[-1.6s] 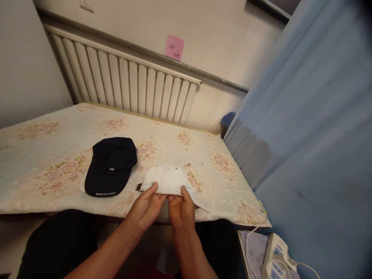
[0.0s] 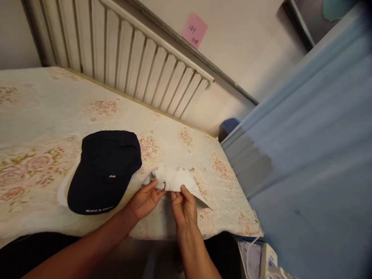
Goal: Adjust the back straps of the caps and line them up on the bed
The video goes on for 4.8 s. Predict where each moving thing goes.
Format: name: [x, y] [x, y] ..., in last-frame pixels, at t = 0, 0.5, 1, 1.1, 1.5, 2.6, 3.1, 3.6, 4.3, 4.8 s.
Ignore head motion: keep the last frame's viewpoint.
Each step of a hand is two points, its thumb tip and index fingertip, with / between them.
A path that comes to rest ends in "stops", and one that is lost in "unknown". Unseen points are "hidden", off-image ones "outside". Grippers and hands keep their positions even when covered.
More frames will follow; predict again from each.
white baseball cap: [176, 180] [173, 179] [173, 179] [172, 178] [174, 178] [168, 181] [172, 185] [170, 185] [170, 189] [185, 174]
left hand: [159, 181]/[161, 171] [157, 181]/[155, 174] [155, 181]/[156, 176] [155, 181]/[158, 177] [160, 196]/[155, 200] unknown
right hand: [182, 185]/[186, 175] [174, 184]/[177, 175] [170, 182]/[172, 175] [171, 181]/[174, 175] [186, 175]/[190, 175] [174, 176]/[176, 172] [155, 206]/[153, 189] [183, 200]/[185, 189] [193, 186]/[191, 186] [208, 189]/[206, 179]

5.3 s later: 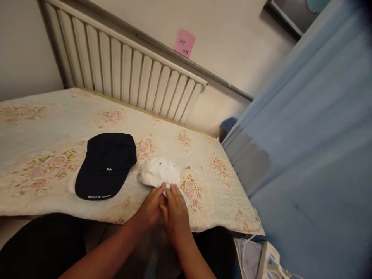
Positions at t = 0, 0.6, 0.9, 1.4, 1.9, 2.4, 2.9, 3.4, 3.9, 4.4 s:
white baseball cap: [162, 173] [163, 194] [165, 206] [164, 204] [162, 210] [168, 203] [162, 208] [161, 197] [161, 199] [170, 198]
left hand: [169, 184]/[172, 187] [152, 185]/[165, 185] [155, 191]/[169, 191] [167, 200]/[175, 194] [162, 194]/[174, 191] [156, 194]/[165, 186] [161, 195]/[174, 191] [165, 197]/[171, 185] [152, 184]/[161, 172] [157, 194]/[171, 185]
right hand: [166, 204]/[167, 188] [182, 203]/[176, 198] [180, 206]/[175, 200] [197, 209]/[197, 196] [174, 200]/[176, 183] [145, 222]/[146, 198] [181, 198]/[181, 187] [168, 211]/[169, 211] [169, 217]/[167, 224] [145, 218]/[150, 192]

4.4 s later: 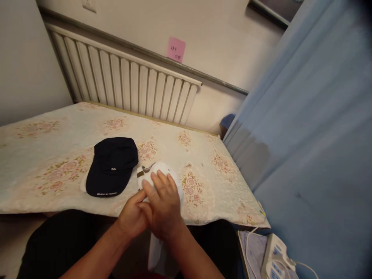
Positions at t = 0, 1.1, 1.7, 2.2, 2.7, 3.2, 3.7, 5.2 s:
white baseball cap: [163, 188] [159, 194] [164, 189] [158, 199] [158, 201] [160, 190] [159, 185] [167, 193]
right hand: [140, 204]/[143, 182] [174, 189]/[176, 178] [139, 213]/[139, 189] [167, 191]/[172, 175] [173, 189]/[173, 179] [152, 212]/[150, 198] [156, 210]/[152, 198] [181, 203]/[186, 175]

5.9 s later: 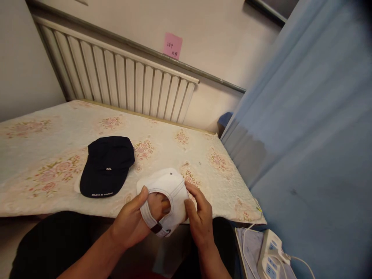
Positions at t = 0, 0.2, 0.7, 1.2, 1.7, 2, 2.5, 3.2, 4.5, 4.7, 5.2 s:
white baseball cap: [165, 195] [166, 198] [163, 204] [165, 186] [165, 186] [169, 187] [158, 198] [157, 195] [154, 199] [154, 196] [159, 190]
left hand: [154, 184]/[176, 185] [157, 188]/[179, 190] [147, 182]/[166, 178] [158, 180]/[168, 167] [160, 189]/[168, 188] [159, 195]/[164, 195] [156, 192]/[166, 189] [155, 181]/[167, 191] [156, 183]/[168, 188] [155, 184]/[166, 183] [160, 204]/[167, 194]
right hand: [187, 199]/[185, 186] [187, 195]/[185, 195] [188, 204]/[184, 207] [186, 200]/[182, 199] [167, 206]/[163, 192] [149, 208]/[144, 196] [172, 194]/[173, 183] [143, 218]/[145, 201] [142, 217]/[151, 194] [156, 207]/[165, 187] [147, 212]/[156, 186]

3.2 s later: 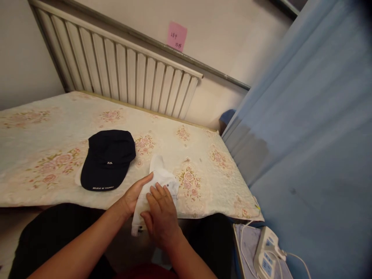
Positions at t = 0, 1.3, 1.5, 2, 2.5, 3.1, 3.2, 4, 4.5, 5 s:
white baseball cap: [158, 190] [155, 194] [155, 191] [161, 186] [155, 198] [154, 212] [153, 213] [159, 208] [164, 199] [160, 174]
left hand: [157, 177]/[168, 187] [158, 178]/[169, 184] [156, 179]/[167, 179] [162, 199]/[169, 189] [144, 184]/[158, 181] [140, 186]/[159, 189] [141, 187]/[159, 190] [143, 189]/[156, 186] [162, 183]/[169, 179] [175, 187]/[175, 188]
right hand: [144, 213]/[146, 196] [143, 211]/[152, 189] [157, 202]/[166, 183] [149, 207]/[158, 182] [186, 188]/[176, 186] [174, 193]/[166, 193] [174, 193]/[164, 195] [180, 191]/[170, 191] [184, 190]/[182, 188] [189, 182]/[190, 172]

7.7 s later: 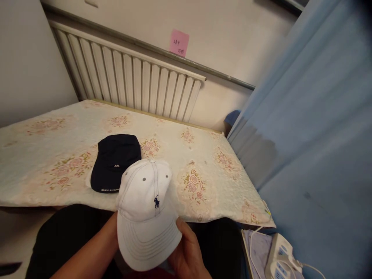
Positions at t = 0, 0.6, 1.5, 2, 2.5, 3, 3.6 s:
white baseball cap: [148, 211] [152, 208] [172, 192] [181, 185] [203, 159] [211, 153] [212, 157]
right hand: [179, 218]/[167, 214] [190, 214]/[179, 206] [198, 207]/[191, 197] [201, 200]/[197, 192] [214, 174]/[213, 173] [219, 164]/[219, 162] [224, 168]/[223, 169]

